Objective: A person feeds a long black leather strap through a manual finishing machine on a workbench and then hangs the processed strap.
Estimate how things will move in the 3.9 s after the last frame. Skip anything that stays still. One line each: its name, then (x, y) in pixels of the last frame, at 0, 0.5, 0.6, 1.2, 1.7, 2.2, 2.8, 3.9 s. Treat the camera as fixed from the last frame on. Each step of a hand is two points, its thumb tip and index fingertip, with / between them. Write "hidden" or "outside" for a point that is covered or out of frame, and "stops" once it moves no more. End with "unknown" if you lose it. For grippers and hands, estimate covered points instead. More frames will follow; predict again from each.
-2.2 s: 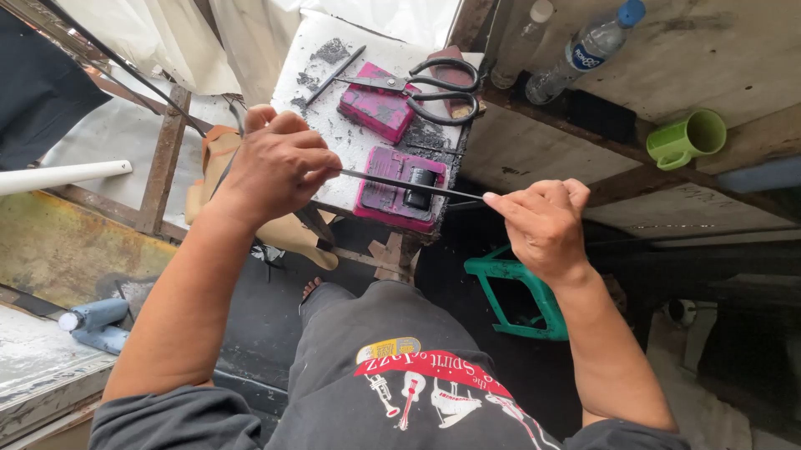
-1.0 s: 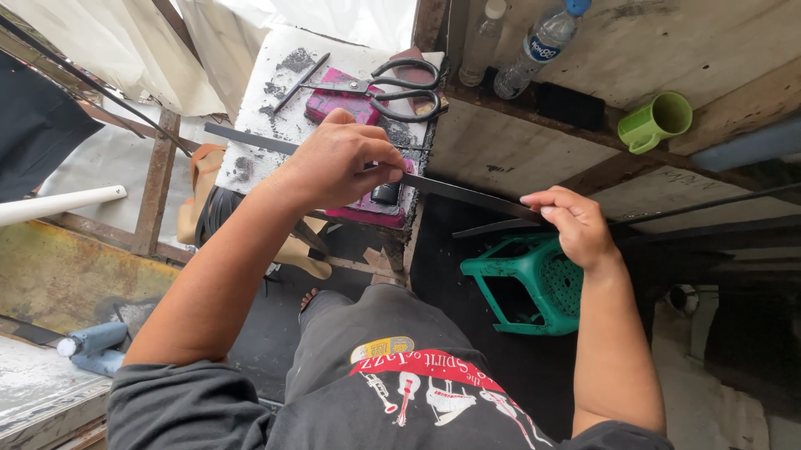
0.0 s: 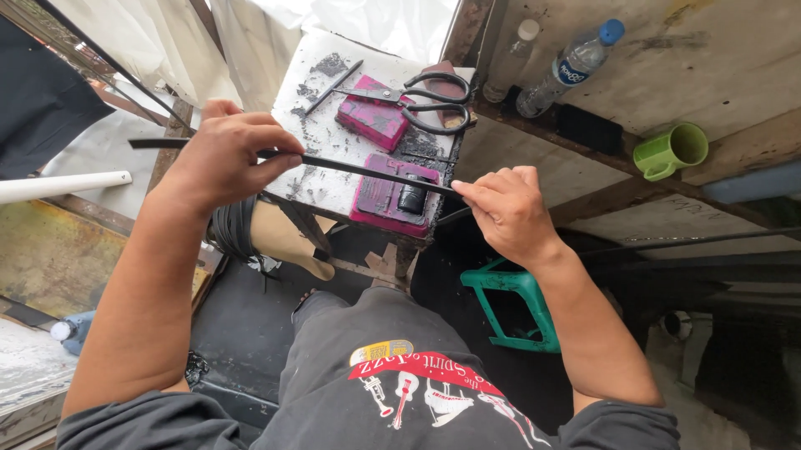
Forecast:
long black leather strap: (419, 185) (394, 182) (400, 183) (482, 204) (514, 211) (515, 216) (461, 201) (432, 190)
left hand: (300, 158)/(300, 150) (293, 158)/(293, 154) (303, 158)/(304, 156) (382, 174)/(375, 176) (416, 184)/(416, 182) (441, 185)/(437, 178) (396, 183)/(399, 173) (345, 162)/(337, 170)
right hand: (466, 197)/(455, 190) (456, 196)/(440, 190) (467, 197)/(449, 193) (537, 220)/(521, 219) (563, 232)/(554, 227) (562, 216)/(538, 212) (499, 212)/(485, 204) (500, 197)/(477, 200)

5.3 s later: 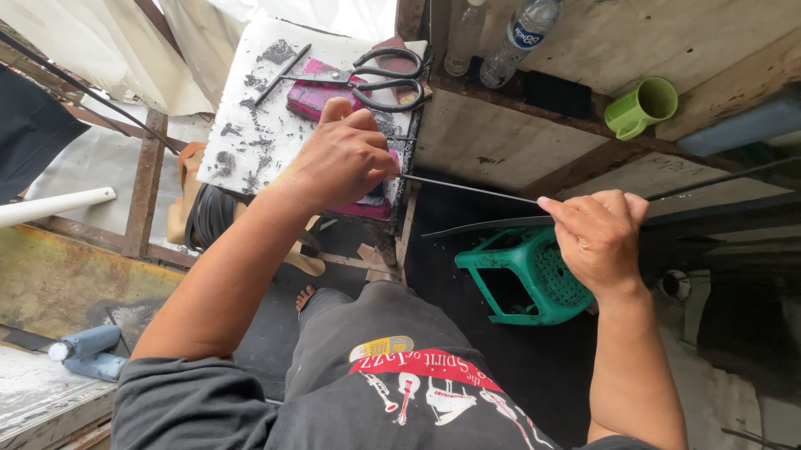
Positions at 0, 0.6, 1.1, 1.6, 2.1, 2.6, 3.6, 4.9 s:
long black leather strap: (488, 193) (535, 205) (551, 201) (509, 165) (498, 164) (544, 181) (479, 242) outside
left hand: (391, 172)/(385, 174) (430, 183)/(421, 187) (422, 169)/(424, 177) (372, 154)/(380, 156) (377, 163)/(383, 161) (426, 221)/(428, 219) (379, 300)/(383, 294) outside
right hand: (558, 210)/(545, 210) (605, 223)/(594, 214) (629, 189)/(621, 190) (573, 161)/(566, 168) (559, 166)/(553, 168) (611, 217)/(606, 205) (529, 280)/(519, 266) outside

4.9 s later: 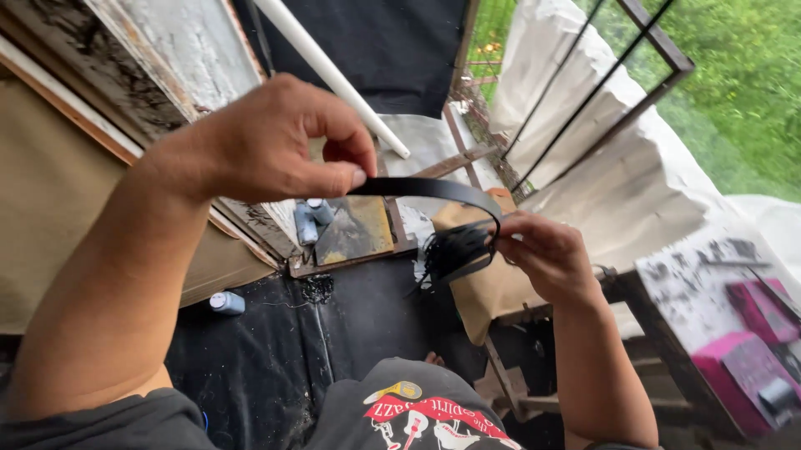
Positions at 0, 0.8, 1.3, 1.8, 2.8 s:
long black leather strap: (482, 200) (419, 1) outside outside outside
left hand: (361, 177)/(368, 180) outside outside outside outside
right hand: (500, 244)/(496, 236) outside outside outside outside

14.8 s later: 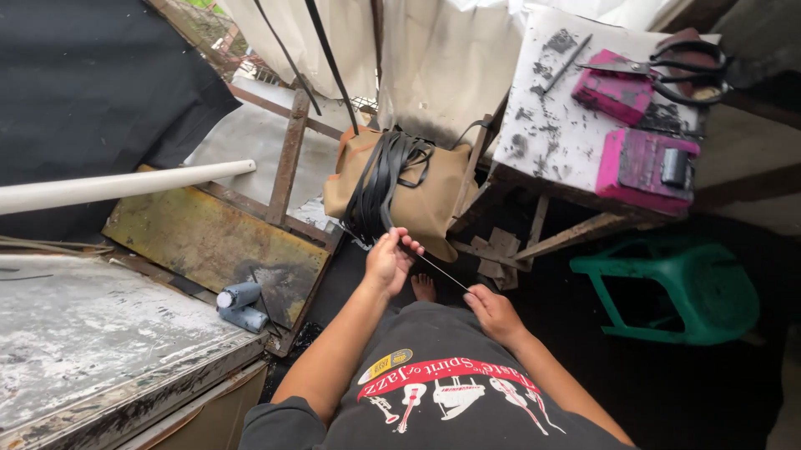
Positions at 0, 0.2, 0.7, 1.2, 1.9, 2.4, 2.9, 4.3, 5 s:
long black leather strap: (441, 271) (450, 286) (442, 294) (488, 315) (692, 303) (662, 278) (616, 261) (624, 263) hidden
large black-handled scissors: (656, 71) (656, 71) (656, 71) (656, 71) (656, 71) (656, 71) (656, 71) (674, 272) (690, 286)
left hand: (393, 227)/(404, 231) (370, 224)/(383, 226) (323, 215)/(344, 212) (484, 262)/(507, 272) (667, 305)/(680, 323) (659, 288)/(672, 307) (612, 255)/(632, 253) (627, 267)/(635, 255) (643, 274)/(646, 271)
right hand: (469, 296)/(465, 298) (500, 326)/(498, 328) (542, 371)/(541, 385) (574, 356)/(569, 354) (709, 300)/(715, 275) (676, 277)/(685, 265) (740, 125)/(741, 122) (649, 313)/(681, 243) (666, 324)/(704, 275)

